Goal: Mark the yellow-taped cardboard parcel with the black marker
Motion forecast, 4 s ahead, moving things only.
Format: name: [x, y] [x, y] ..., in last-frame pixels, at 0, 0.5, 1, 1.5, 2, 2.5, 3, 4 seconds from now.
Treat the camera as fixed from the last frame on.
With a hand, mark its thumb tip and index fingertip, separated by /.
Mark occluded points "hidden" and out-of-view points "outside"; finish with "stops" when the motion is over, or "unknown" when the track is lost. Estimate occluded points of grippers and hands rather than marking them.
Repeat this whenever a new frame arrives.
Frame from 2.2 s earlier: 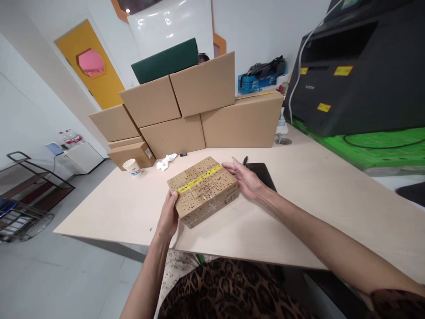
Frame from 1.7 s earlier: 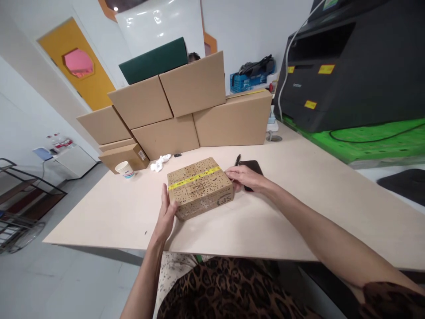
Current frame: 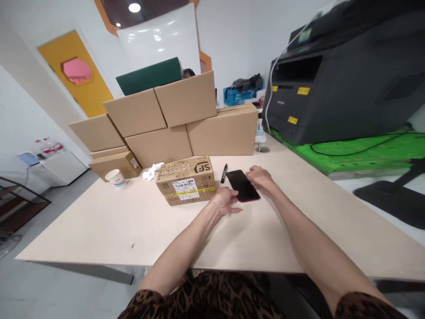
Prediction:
smartphone with red edges: [242, 185] [243, 179] [214, 169] [189, 184] [190, 183] [191, 183] [194, 182] [239, 176]
left hand: [242, 193]/[235, 191] [252, 189]/[239, 180] [222, 193]/[204, 173] [207, 203]/[192, 182] [204, 202]/[189, 181] [202, 201]/[189, 178] [202, 201]/[190, 179] [186, 197]/[178, 188]
right hand: [248, 174]/[248, 173] [245, 172]/[242, 176] [228, 166]/[224, 158] [213, 179]/[209, 170] [211, 180]/[207, 171] [212, 180]/[207, 170] [210, 182]/[208, 171] [241, 173]/[244, 176]

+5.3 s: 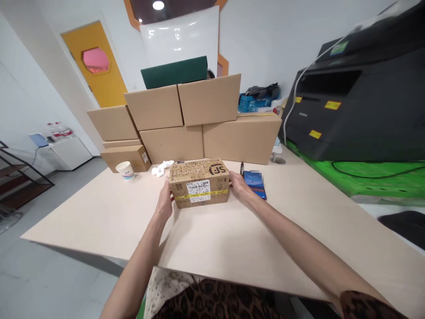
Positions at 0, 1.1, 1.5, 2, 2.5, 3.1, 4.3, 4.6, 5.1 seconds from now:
yellow-taped cardboard parcel: [200, 183] [192, 168] [199, 166] [191, 163] [201, 164] [199, 165] [197, 168] stops
left hand: [167, 176]/[176, 178] [168, 168]/[173, 164] [179, 174]/[186, 166] [168, 168]/[171, 161] [179, 172]/[191, 168] [172, 170]/[186, 171] [187, 184]/[184, 168] [182, 175]/[188, 169] [183, 174]/[190, 171]
right hand: [226, 170]/[220, 178] [229, 163]/[224, 162] [241, 165]/[234, 163] [233, 170]/[227, 171] [234, 171]/[231, 175] [239, 170]/[231, 174] [236, 165]/[229, 164] [234, 165]/[230, 168] [232, 171]/[229, 170]

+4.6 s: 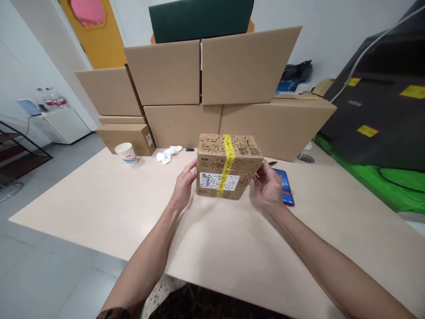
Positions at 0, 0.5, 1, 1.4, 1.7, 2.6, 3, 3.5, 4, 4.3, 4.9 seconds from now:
yellow-taped cardboard parcel: [227, 166] [229, 165] [222, 193] [230, 184] [236, 186] [242, 186] [243, 185] [240, 172] [230, 168] [235, 178] [234, 184]
left hand: [196, 167]/[202, 158] [197, 165]/[204, 161] [204, 171]/[206, 169] [199, 171]/[208, 161] [205, 179]/[206, 161] [219, 193]/[221, 171] [223, 186]/[205, 162] [210, 176]/[220, 173] [215, 183]/[192, 155] [212, 182]/[213, 165] [191, 171]/[207, 165]
right hand: [264, 160]/[256, 162] [262, 168]/[256, 165] [270, 186]/[258, 185] [272, 184]/[257, 179] [275, 186]/[262, 175] [261, 185]/[251, 182] [280, 180]/[257, 179] [278, 179]/[259, 177] [268, 184]/[256, 171] [257, 188]/[252, 173] [268, 199]/[276, 170]

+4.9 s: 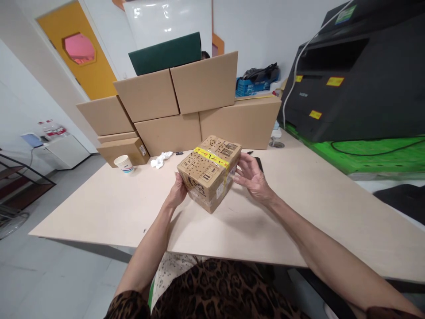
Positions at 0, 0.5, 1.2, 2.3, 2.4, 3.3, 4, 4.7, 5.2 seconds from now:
yellow-taped cardboard parcel: [210, 172] [209, 164] [205, 181] [206, 175] [207, 176] [211, 159] [201, 167] stops
black marker: [249, 152] [249, 152] [249, 152] [249, 152] [249, 152] [249, 152] [249, 152] [242, 143] [237, 134]
left hand: [176, 168]/[191, 163] [182, 167]/[189, 160] [184, 172]/[192, 173] [187, 182]/[182, 157] [187, 182]/[184, 158] [191, 176]/[186, 161] [180, 170]/[182, 167] stops

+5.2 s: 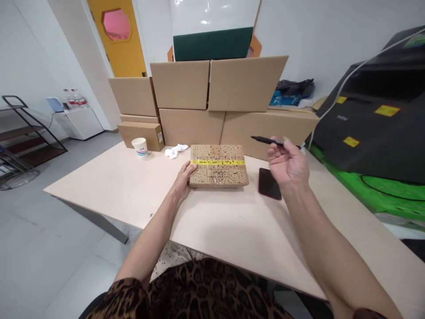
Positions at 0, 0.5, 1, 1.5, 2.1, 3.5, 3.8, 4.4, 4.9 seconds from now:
yellow-taped cardboard parcel: [218, 166] [214, 167] [211, 167] [211, 168] [212, 167] [212, 164] [211, 160] [215, 169] [213, 169]
black marker: [268, 141] [238, 157] [215, 162] [216, 167] [217, 166] [248, 185] [241, 188] stops
left hand: [198, 164]/[195, 160] [198, 164]/[196, 161] [199, 164]/[196, 161] [199, 165]/[197, 161] [199, 164]/[196, 161] [195, 163]/[192, 162] [192, 161]/[191, 158] [196, 161]/[196, 165] [187, 158]/[186, 159]
right hand: [285, 138]/[283, 141] [237, 152]/[238, 155] [212, 161]/[214, 164] [214, 164]/[216, 168] [216, 163]/[217, 167] [253, 189]/[242, 182] unknown

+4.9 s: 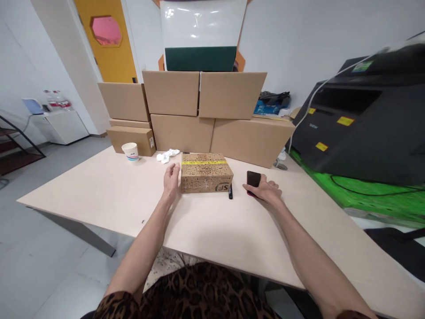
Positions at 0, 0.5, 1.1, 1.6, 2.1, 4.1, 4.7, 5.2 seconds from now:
yellow-taped cardboard parcel: [206, 173] [206, 173] [206, 173] [206, 173] [206, 173] [206, 173] [206, 159] [206, 159]
smartphone with red edges: [254, 183] [252, 180] [218, 176] [209, 176] [206, 174] hidden [255, 180] [255, 180]
left hand: [179, 163]/[178, 164] [179, 165]/[172, 157] [218, 194]/[217, 183] [213, 194]/[211, 178] [208, 192]/[207, 177] [192, 181]/[186, 171] [183, 172]/[183, 159] [176, 158]/[181, 166]
right hand: [245, 184]/[261, 179] [245, 179]/[256, 179] [222, 177]/[223, 168] [213, 178]/[217, 168] [210, 177]/[214, 168] unknown

